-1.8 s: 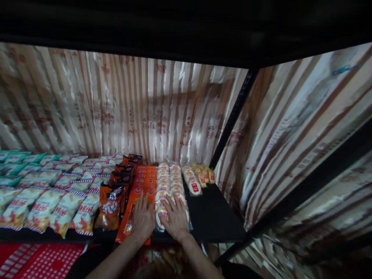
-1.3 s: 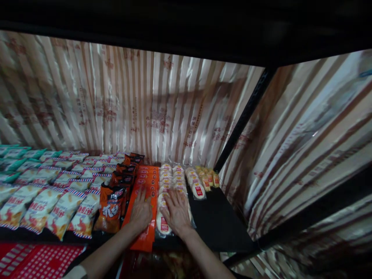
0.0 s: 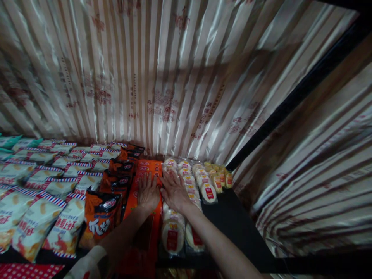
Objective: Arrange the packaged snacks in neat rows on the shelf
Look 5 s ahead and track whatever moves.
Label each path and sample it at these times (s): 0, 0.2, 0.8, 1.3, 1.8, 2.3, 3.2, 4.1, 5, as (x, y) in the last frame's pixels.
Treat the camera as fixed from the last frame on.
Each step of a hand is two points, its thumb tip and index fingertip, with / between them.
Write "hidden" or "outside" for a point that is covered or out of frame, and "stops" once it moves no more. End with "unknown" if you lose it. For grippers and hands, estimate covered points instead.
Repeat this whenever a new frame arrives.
left hand: (157, 187)/(156, 176) (157, 187)/(156, 176) (157, 187)/(156, 176) (158, 187)/(156, 176) (157, 184)/(156, 175) (154, 171)/(151, 162) (156, 172)/(154, 166) (154, 183)/(153, 176) (156, 182)/(153, 174)
right hand: (162, 190)/(160, 177) (162, 180)/(160, 171) (164, 182)/(163, 172) (167, 226)/(161, 211) (166, 178)/(159, 175) (163, 164)/(157, 161) (159, 161)/(156, 163) stops

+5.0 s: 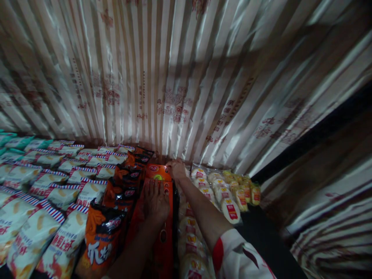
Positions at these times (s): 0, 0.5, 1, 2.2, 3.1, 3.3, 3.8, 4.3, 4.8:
overlapping stack of flat orange snack packets: (156, 220) (156, 220) (155, 221) (153, 224) (156, 228) (155, 228) (157, 229) stops
left hand: (165, 193)/(162, 182) (165, 192)/(162, 182) (164, 192)/(162, 182) (159, 201)/(160, 189) (163, 181)/(159, 176) (162, 178)/(158, 174) (161, 174)/(157, 171) (158, 170)/(157, 171) (155, 169)/(157, 169)

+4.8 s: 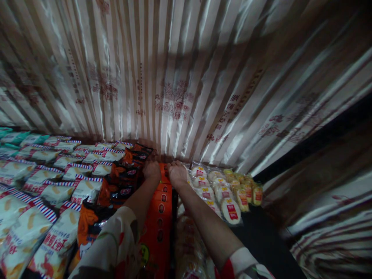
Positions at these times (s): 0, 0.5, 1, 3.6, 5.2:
right hand: (170, 170)/(169, 169) (169, 170)/(169, 169) (169, 170)/(168, 171) (171, 178)/(170, 176) (171, 175)/(170, 173)

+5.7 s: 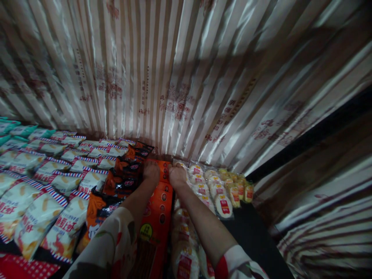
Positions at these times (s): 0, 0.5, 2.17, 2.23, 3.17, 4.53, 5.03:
left hand: (157, 169)/(156, 168) (162, 181)/(160, 174) (158, 181)/(154, 176) (157, 180)/(154, 176) (158, 178)/(154, 174) (155, 175)/(154, 173) (158, 189)/(157, 182)
right hand: (171, 171)/(169, 170) (169, 182)/(167, 182) (171, 180)/(169, 179) (171, 180)/(170, 179) (169, 178)/(168, 176) (172, 178)/(169, 179) (172, 191)/(169, 191)

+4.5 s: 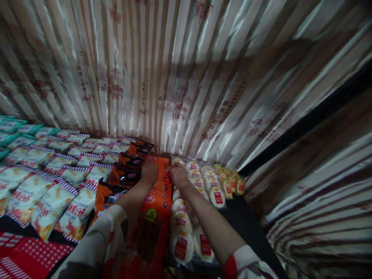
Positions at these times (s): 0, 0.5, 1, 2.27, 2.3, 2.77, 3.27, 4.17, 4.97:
left hand: (155, 169)/(154, 168) (158, 183)/(157, 177) unknown
right hand: (170, 173)/(168, 174) (170, 184)/(168, 184) (171, 183)/(167, 184) (171, 179)/(169, 178) (171, 179)/(169, 178) (170, 180)/(167, 180) (169, 182)/(166, 183) (170, 189)/(167, 187) (170, 187)/(168, 183)

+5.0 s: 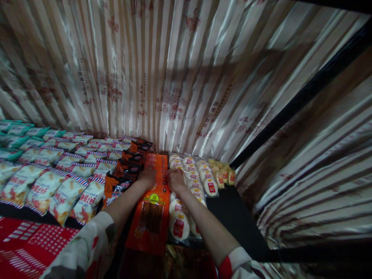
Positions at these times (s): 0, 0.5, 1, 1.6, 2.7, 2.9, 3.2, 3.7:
left hand: (154, 184)/(155, 175) (154, 183)/(155, 174) (154, 189)/(156, 184) (152, 190)/(154, 180) (160, 207)/(158, 194) (157, 206)/(156, 194) (155, 199)/(153, 186) (153, 192)/(150, 180)
right hand: (169, 180)/(167, 177) (167, 179)/(164, 179) (166, 190)/(164, 186) (165, 188)/(163, 185) (167, 207)/(165, 196) (164, 209)/(164, 197) (163, 206)/(163, 195) (162, 199)/(161, 191)

